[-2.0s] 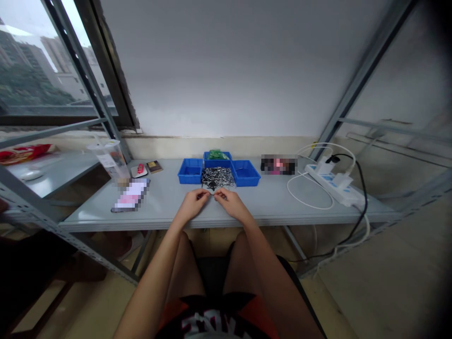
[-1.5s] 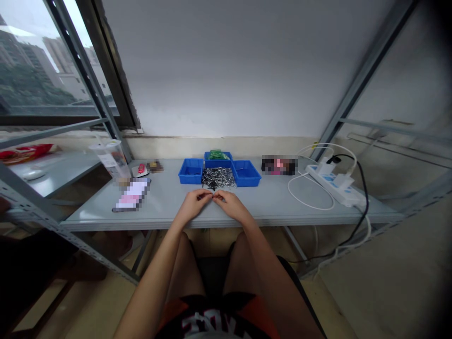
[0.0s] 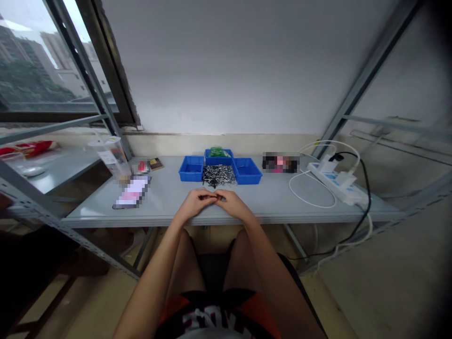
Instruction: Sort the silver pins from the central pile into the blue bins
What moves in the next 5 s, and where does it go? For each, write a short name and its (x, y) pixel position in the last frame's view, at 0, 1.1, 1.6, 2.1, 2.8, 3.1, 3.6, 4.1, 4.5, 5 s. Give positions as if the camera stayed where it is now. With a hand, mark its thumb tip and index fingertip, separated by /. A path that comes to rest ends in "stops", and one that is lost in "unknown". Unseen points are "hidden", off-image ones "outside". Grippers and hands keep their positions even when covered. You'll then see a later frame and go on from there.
left hand: (216, 199)/(217, 197) (214, 199)/(216, 199) (214, 196)/(215, 194) (215, 200)/(218, 198) (215, 200)/(218, 198) (215, 199)/(217, 197) (214, 198)/(215, 198) (212, 196)/(212, 193) (215, 200)/(217, 197) (196, 167)/(195, 160)
right hand: (214, 201)/(213, 202) (217, 193)/(216, 194) (215, 198)/(213, 199) (214, 201)/(213, 202) (215, 201)/(213, 201) (214, 200)/(213, 201) (218, 193)/(216, 193) (215, 197)/(213, 198) (216, 200)/(213, 200) (216, 195)/(214, 195)

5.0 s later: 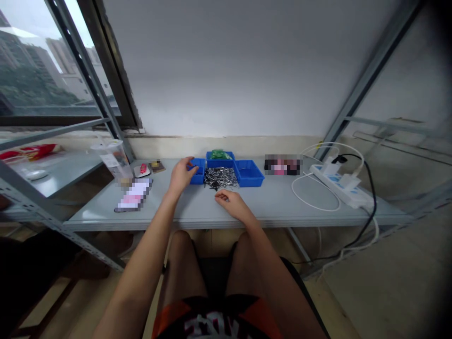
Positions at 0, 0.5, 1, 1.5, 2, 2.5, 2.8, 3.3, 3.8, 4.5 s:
left hand: (197, 170)/(196, 163) (212, 199)/(212, 195) (211, 200)/(212, 195) (212, 200)/(212, 196) (212, 200)/(212, 196) (212, 200)/(212, 196) (212, 200)/(212, 196) (211, 200)/(212, 196) (212, 199)/(212, 193) (211, 198)/(211, 200)
right hand: (216, 199)/(215, 198) (228, 193)/(229, 191) (226, 195)/(223, 190) (223, 197)/(219, 191) (222, 196)/(218, 190) (223, 196)/(219, 189) (224, 196)/(220, 190) (224, 196)/(220, 188) (222, 201)/(215, 189) (219, 201)/(217, 200)

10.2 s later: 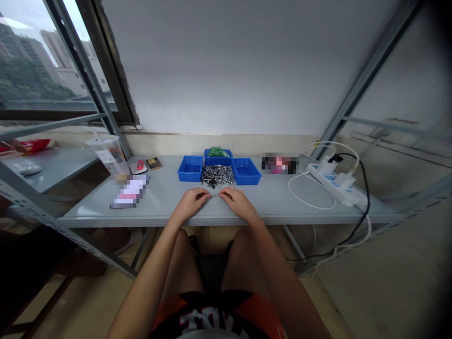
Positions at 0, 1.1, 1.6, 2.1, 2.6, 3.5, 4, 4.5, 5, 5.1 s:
long silver pin: (215, 195) (214, 195) (215, 195) (215, 195) (215, 195) (215, 195) (215, 194) (215, 195) (238, 171) (242, 165)
right hand: (221, 195)/(218, 197) (221, 194)/(218, 197) (221, 195)/(219, 197) (222, 194)/(219, 196) (221, 196)/(219, 197) (221, 197)/(219, 198) (221, 194)/(221, 199) (221, 195)/(220, 198) (241, 175)/(238, 175) (246, 170)/(246, 166)

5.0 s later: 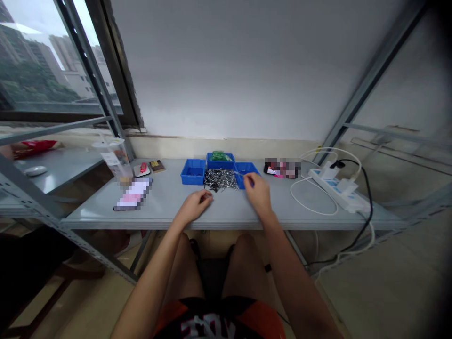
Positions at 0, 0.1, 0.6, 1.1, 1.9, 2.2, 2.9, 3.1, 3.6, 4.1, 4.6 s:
right hand: (243, 179)/(241, 179) (249, 175)/(249, 170) (223, 195)/(219, 190) (221, 198)/(216, 193) (223, 197)/(220, 193) (224, 195)/(223, 196) (224, 196)/(224, 201) (224, 199)/(224, 202) (231, 200)/(225, 198) (232, 195)/(229, 195) (224, 196)/(219, 195)

